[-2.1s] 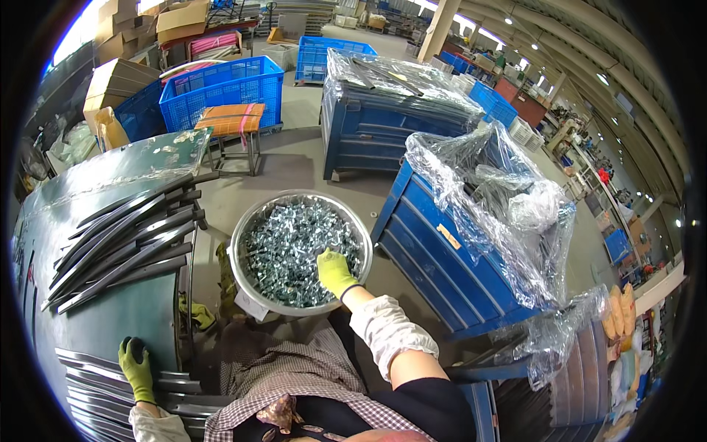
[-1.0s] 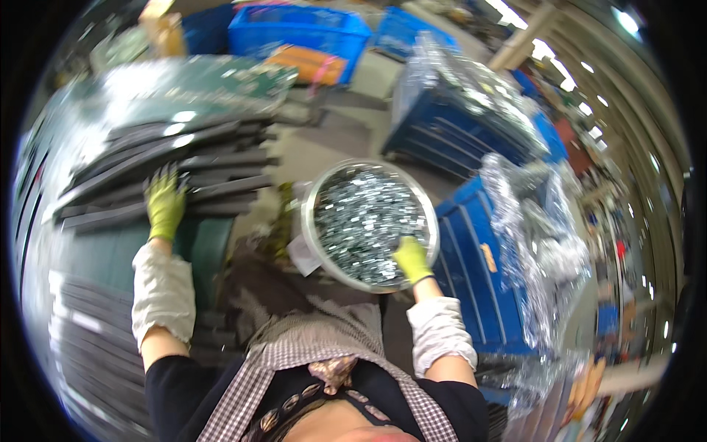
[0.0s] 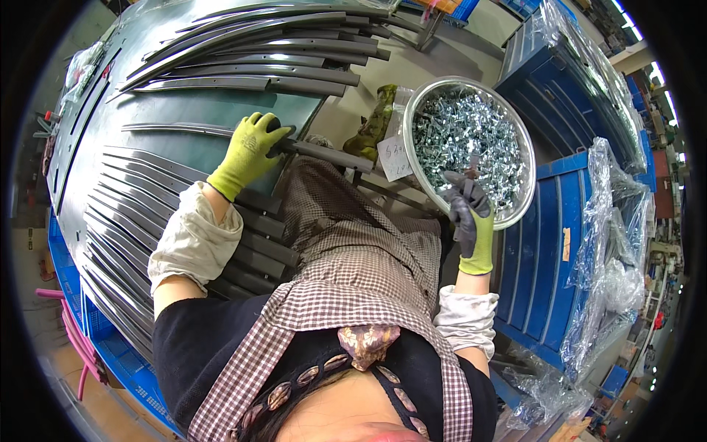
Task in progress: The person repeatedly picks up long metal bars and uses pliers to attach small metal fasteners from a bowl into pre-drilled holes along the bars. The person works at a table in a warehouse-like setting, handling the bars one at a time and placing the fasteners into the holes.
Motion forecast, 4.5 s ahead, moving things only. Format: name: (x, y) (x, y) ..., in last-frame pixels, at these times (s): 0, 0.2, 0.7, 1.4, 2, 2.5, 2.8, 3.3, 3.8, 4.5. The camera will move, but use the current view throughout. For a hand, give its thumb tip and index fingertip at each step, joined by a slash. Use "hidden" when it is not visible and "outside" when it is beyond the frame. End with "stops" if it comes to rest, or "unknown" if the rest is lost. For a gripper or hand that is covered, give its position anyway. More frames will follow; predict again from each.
long curved dark metal bar: (249, 136) (247, 146) (252, 147) (250, 147) (226, 139) (240, 158) stops
long curved dark metal bar: (237, 84) (237, 84) (237, 84) (237, 84) (237, 84) (220, 113) (243, 129) (239, 129) stops
long curved dark metal bar: hidden hidden hidden hidden (243, 77) (243, 77) (243, 77) (237, 106) stops
small pliers: (473, 177) (443, 189) (371, 209) (400, 208) (396, 203) (401, 196) (403, 196) (401, 200) (405, 199) (413, 202)
small silver metal fastener: hidden (414, 208) (356, 217) (382, 219) (384, 219) (387, 212) (388, 212) (387, 215) (390, 217) (397, 219)
left hand: (276, 154)/(289, 127) (274, 168)/(283, 135) (331, 226)/(348, 207) (291, 175)/(305, 142) (267, 149)/(280, 120) (267, 131)/(281, 108) (313, 147)/(328, 125) (315, 135)/(327, 122) (314, 135)/(329, 95) (247, 172)/(260, 143)
right hand: (456, 193)/(450, 178) (425, 210)/(421, 192) (363, 240)/(358, 211) (391, 236)/(384, 212) (391, 227)/(383, 218) (397, 221)/(385, 206) (395, 225)/(387, 212) (395, 230)/(388, 217) (397, 231)/(389, 218) (407, 231)/(400, 214)

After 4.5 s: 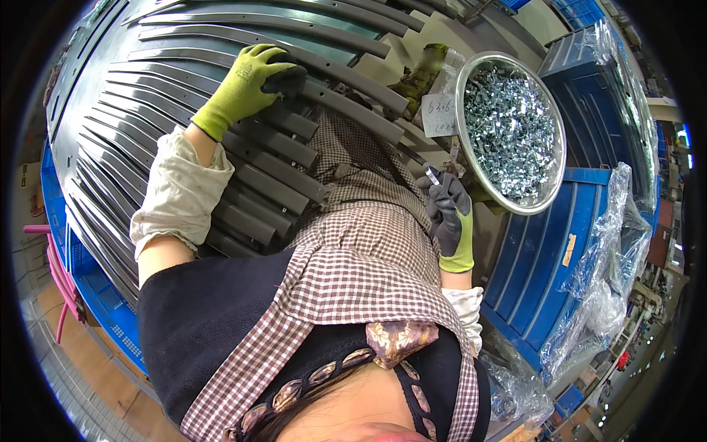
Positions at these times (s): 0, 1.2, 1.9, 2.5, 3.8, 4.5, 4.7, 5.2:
long curved dark metal bar: (271, 80) (240, 71) (238, 68) (266, 82) (287, 63) (287, 63) (287, 63) (272, 66)
long curved dark metal bar: (276, 52) (257, 42) (288, 48) stops
small pliers: (453, 164) (447, 158) (444, 153) (445, 155) hidden (447, 160) (443, 159) (426, 148)
small silver metal fastener: (432, 177) (428, 172) (427, 170) (427, 168) hidden hidden hidden (408, 155)
left hand: (275, 95)/(298, 66) (264, 83)/(276, 55) (288, 98)/(307, 71) (283, 93)/(303, 70) (409, 299)/(403, 270) (431, 366)/(451, 342) (403, 378)/(438, 353) (323, 122)/(354, 93)
right hand: (443, 192)/(435, 173) (433, 183)/(428, 163) (436, 183)/(430, 162) (433, 178)/(428, 172) (425, 184)/(420, 159) (429, 185)/(423, 169) (429, 189)/(423, 170) (412, 170)/(414, 146)

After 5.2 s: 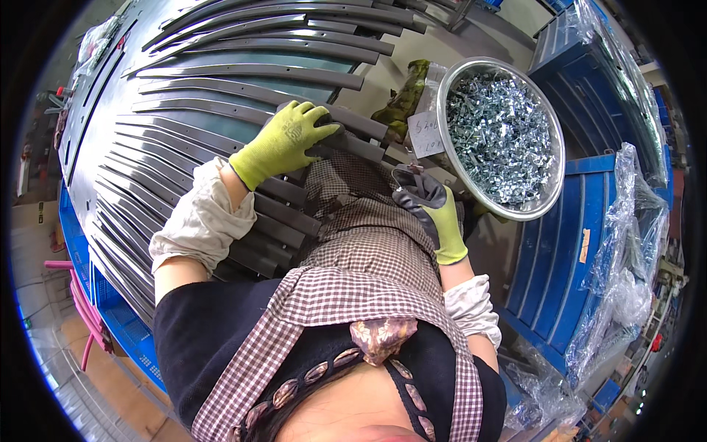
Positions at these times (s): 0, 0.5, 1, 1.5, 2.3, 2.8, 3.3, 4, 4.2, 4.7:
long curved dark metal bar: (256, 116) (259, 121) (260, 118) (260, 121) (248, 152) (180, 223) stops
small pliers: (413, 171) (395, 168) (391, 155) (398, 185) (500, 151) (494, 146) (501, 150) (408, 163) (384, 161) (401, 153)
small silver metal fastener: hidden hidden hidden hidden hidden hidden hidden (389, 174) (379, 148) (395, 144)
left hand: (313, 160)/(336, 128) (318, 164)/(342, 138) (325, 164)/(345, 138) (321, 165)/(343, 139) (292, 180)/(323, 149) (289, 137)/(303, 110) (309, 122)/(323, 99) (359, 207)/(382, 181) (357, 207)/(379, 192) (335, 153)/(361, 118)
right hand: (402, 195)/(402, 170) (389, 189)/(393, 161) (388, 175)/(384, 166) (409, 202)/(407, 188) (485, 160)/(499, 147) (491, 149)/(498, 151) (494, 153)/(499, 154) (394, 184)/(392, 157) (381, 205)/(383, 170) (386, 181)/(399, 161)

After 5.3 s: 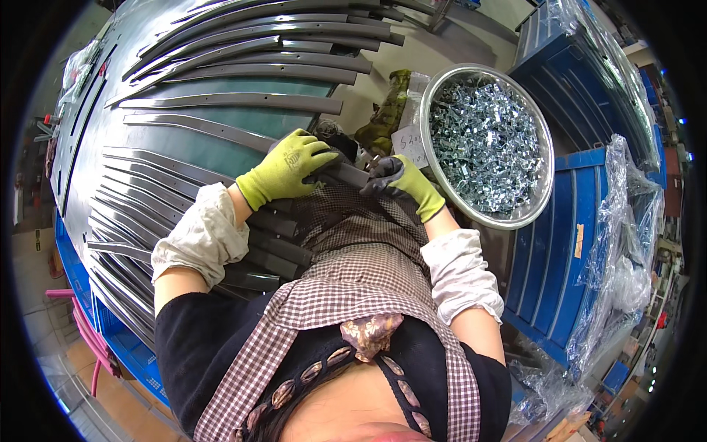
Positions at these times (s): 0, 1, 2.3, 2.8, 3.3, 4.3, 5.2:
long curved dark metal bar: (249, 139) (247, 143) (218, 178) stops
long curved dark metal bar: (234, 99) (234, 99) (253, 126) (258, 126) (258, 126) (257, 137) (243, 154)
small pliers: (376, 169) (388, 198) (494, 158) (382, 189) (397, 174) (393, 193) (467, 169)
small silver metal fastener: hidden hidden hidden (370, 208) (389, 166) (379, 186) hidden
left hand: (313, 185)/(338, 155) (315, 186)/(338, 159) (321, 158)/(334, 128) (344, 219)/(362, 203) (329, 177)/(354, 140) (321, 182)/(342, 152) (320, 198)/(339, 169)
right hand: (374, 187)/(372, 181) (399, 203)/(408, 194) (487, 161)/(492, 161) (373, 229)/(380, 197) (388, 199)/(393, 175) (408, 205)/(406, 196) (455, 172)/(468, 167)

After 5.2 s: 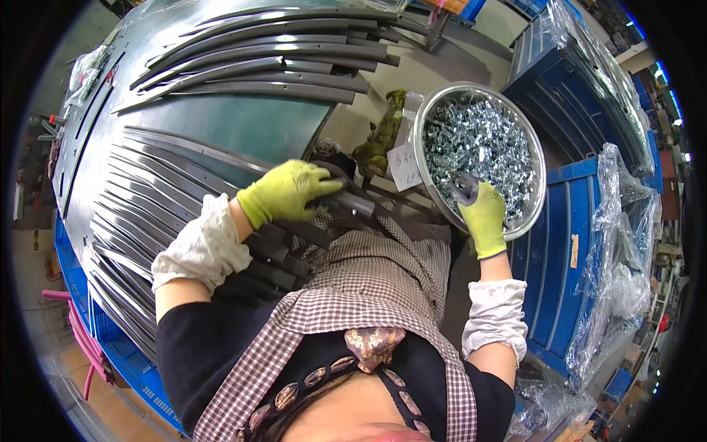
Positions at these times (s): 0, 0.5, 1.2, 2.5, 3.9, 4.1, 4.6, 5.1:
long curved dark metal bar: (249, 166) (198, 224) (198, 224) hidden hidden hidden hidden hidden
long curved dark metal bar: (260, 88) (260, 88) (253, 129) (257, 143) (257, 141) (256, 150) stops
long curved dark metal bar: (199, 77) (199, 77) (202, 85) (194, 131) stops
small pliers: (460, 185) (460, 170) (497, 168) (368, 193) (383, 183) (372, 187) (378, 188) (379, 216)
small silver metal fastener: hidden hidden hidden (364, 229) (372, 183) (365, 184) hidden hidden
left hand: (319, 211)/(337, 184) (281, 130)/(289, 105) (297, 156)/(305, 129) (340, 232)/(361, 218) (321, 181)/(343, 148) (319, 193)/(342, 166) (322, 199)/(342, 172) (319, 199)/(339, 177)
right hand: (448, 187)/(461, 182) (455, 182)/(463, 176) (491, 175)/(488, 171) (364, 230)/(370, 197) (375, 204)/(387, 179) (366, 209)/(373, 185) (385, 208)/(386, 193) (386, 224)/(390, 218)

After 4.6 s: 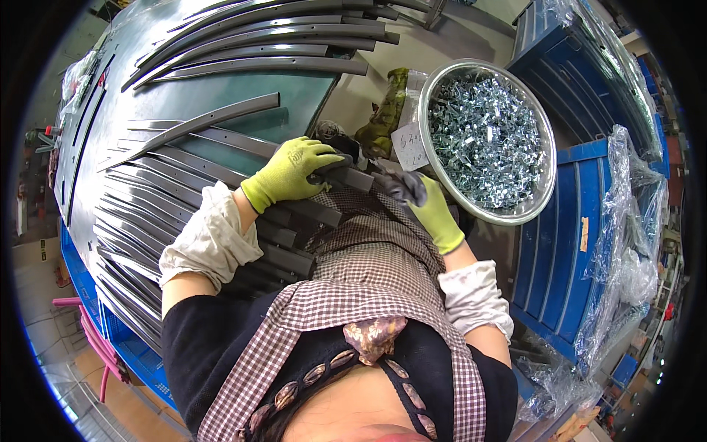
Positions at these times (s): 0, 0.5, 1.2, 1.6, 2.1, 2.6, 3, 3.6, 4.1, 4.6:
long curved dark metal bar: (252, 145) (249, 147) (242, 155) (234, 170) stops
long curved dark metal bar: (188, 126) (188, 126) (188, 126) (174, 145) (239, 124) (259, 122) (258, 119) (262, 127) stops
small pliers: (381, 172) (384, 201) (487, 163) (488, 153) (515, 143) (499, 147) (499, 149) (400, 207) (384, 192) (388, 187)
small silver metal fastener: hidden hidden hidden hidden hidden hidden (472, 168) (388, 221) (378, 223) (376, 197)
left hand: (323, 187)/(343, 158) (320, 188)/(339, 163) (280, 163)/(286, 142) (241, 155)/(239, 125) (316, 135)/(330, 116) (315, 147)/(339, 128) (316, 140)/(345, 123) (356, 235)/(376, 210) (358, 224)/(375, 205) (351, 216)/(369, 199)
right hand: (390, 194)/(390, 178) (391, 209)/(395, 203) (466, 173)/(483, 153) (484, 156)/(489, 153) (505, 155)/(503, 143) (490, 156)/(479, 146) (490, 162)/(477, 152) (382, 228)/(378, 209) (384, 232)/(375, 213) (376, 222)/(377, 202)

